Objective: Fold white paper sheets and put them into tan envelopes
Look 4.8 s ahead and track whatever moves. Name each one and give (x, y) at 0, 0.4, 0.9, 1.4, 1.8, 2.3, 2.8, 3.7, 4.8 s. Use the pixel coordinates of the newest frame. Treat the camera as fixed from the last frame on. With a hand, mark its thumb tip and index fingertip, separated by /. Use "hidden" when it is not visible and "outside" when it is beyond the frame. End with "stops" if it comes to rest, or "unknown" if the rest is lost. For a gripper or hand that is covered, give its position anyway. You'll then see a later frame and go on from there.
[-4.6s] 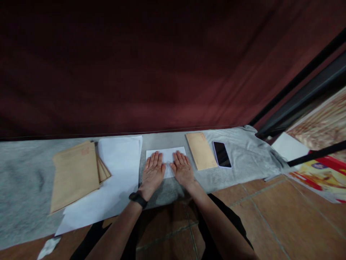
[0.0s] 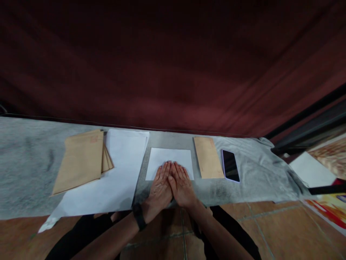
left hand: (171, 182)/(176, 166) (167, 178)/(169, 164) (166, 172)/(164, 160) (170, 169)/(174, 156) (168, 167)/(172, 155) (168, 165)/(168, 154) (166, 166)/(164, 153) (172, 182)/(175, 167) (168, 172)/(167, 159)
right hand: (170, 178)/(171, 165) (173, 178)/(175, 165) (180, 173)/(184, 161) (171, 165)/(171, 155) (171, 164)/(173, 155) (174, 165)/(177, 154) (178, 167)/(184, 156) (175, 182)/(176, 168) (177, 171)/(182, 159)

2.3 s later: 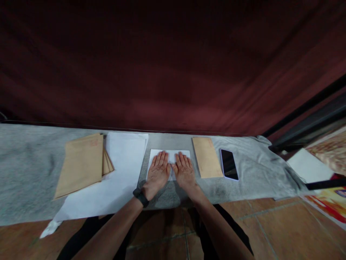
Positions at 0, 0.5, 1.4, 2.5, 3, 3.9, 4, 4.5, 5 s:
left hand: (167, 166)/(167, 155) (166, 167)/(163, 154) (172, 183)/(175, 168) (168, 173)/(167, 160) (168, 168)/(171, 157) (167, 163)/(166, 152) (166, 162)/(165, 152) (162, 165)/(159, 154) (168, 180)/(172, 165)
right hand: (174, 165)/(177, 155) (177, 168)/(183, 156) (174, 182)/(176, 168) (177, 171)/(181, 160) (170, 166)/(171, 157) (172, 161)/(176, 152) (173, 161)/(178, 153) (177, 165)/(184, 154) (171, 175)/(174, 162)

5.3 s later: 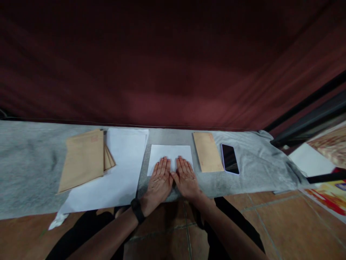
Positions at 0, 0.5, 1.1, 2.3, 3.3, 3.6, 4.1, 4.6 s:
folded white paper sheet: (171, 160) (171, 160) (171, 160) (173, 146) (171, 162) stops
left hand: (168, 175)/(169, 161) (167, 175)/(161, 161) (168, 182)/(171, 167) (158, 158)/(143, 142) (155, 159)/(150, 139) (155, 158)/(159, 142) (156, 158)/(161, 145) (175, 174)/(175, 161)
right hand: (173, 173)/(177, 160) (180, 174)/(186, 160) (174, 182)/(176, 166) (186, 157)/(180, 150) (189, 166)/(191, 154) (181, 170)/(181, 157) (175, 170)/(176, 158) (178, 165)/(179, 155)

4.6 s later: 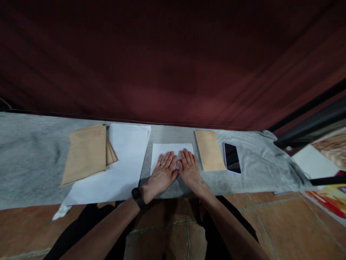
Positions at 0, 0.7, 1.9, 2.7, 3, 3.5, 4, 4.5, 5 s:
left hand: (177, 170)/(177, 158) (177, 173)/(177, 159) (177, 174)/(177, 160) (177, 173)/(177, 160) (178, 173)/(178, 159) (170, 164)/(172, 153) (169, 163)/(169, 151) (167, 163)/(164, 151) (168, 163)/(165, 150)
right hand: (180, 162)/(181, 152) (189, 162)/(187, 153) (192, 164)/(196, 161) (194, 165)/(197, 164) (190, 159)/(193, 153) (173, 161)/(173, 152) (176, 162)/(179, 151) (182, 163)/(185, 152) (185, 162)/(188, 151)

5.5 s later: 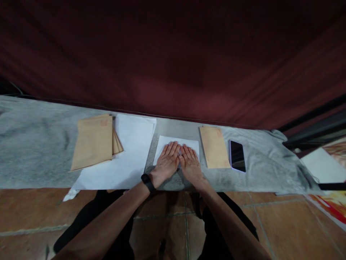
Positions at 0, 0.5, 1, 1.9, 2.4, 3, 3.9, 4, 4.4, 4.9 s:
folded white paper sheet: (177, 152) (178, 152) (177, 153) (177, 152) (177, 152) (178, 152) (178, 152) (178, 152) (179, 148) (195, 149)
left hand: (176, 158)/(180, 147) (174, 154)/(174, 143) (167, 152)/(162, 141) (175, 164)/(179, 152) (175, 162)/(175, 149) (174, 162)/(171, 149) unknown
right hand: (181, 158)/(181, 148) (181, 156)/(184, 145) (184, 157)/(189, 146) (178, 162)/(180, 151) (182, 163)/(186, 151) (186, 164)/(189, 152) (184, 165)/(189, 153) (185, 165)/(189, 152) (185, 163)/(182, 149) (202, 147)/(200, 145)

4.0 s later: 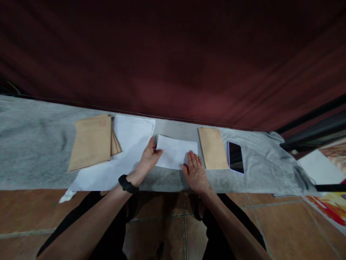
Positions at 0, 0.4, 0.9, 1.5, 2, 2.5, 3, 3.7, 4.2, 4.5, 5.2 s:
folded white paper sheet: (177, 153) (178, 150) (193, 150) (179, 144) (178, 157) stops
left hand: (162, 150)/(156, 138) (164, 145)/(165, 142) (166, 142)/(170, 136) (172, 149)/(171, 145) (166, 157)/(164, 144) (173, 169)/(178, 155) (169, 165)/(168, 151) (174, 170)/(178, 154) (172, 165)/(175, 152) (169, 160)/(167, 149) (170, 155)/(165, 147)
right hand: (183, 166)/(188, 154) (183, 165)/(181, 150) (200, 148)/(198, 146) (193, 154)/(190, 150) (191, 163)/(192, 159) (175, 168)/(178, 155) (181, 170)/(188, 156) (178, 170)/(183, 155) (177, 168)/(183, 155) (181, 168)/(188, 154) (174, 172)/(190, 155)

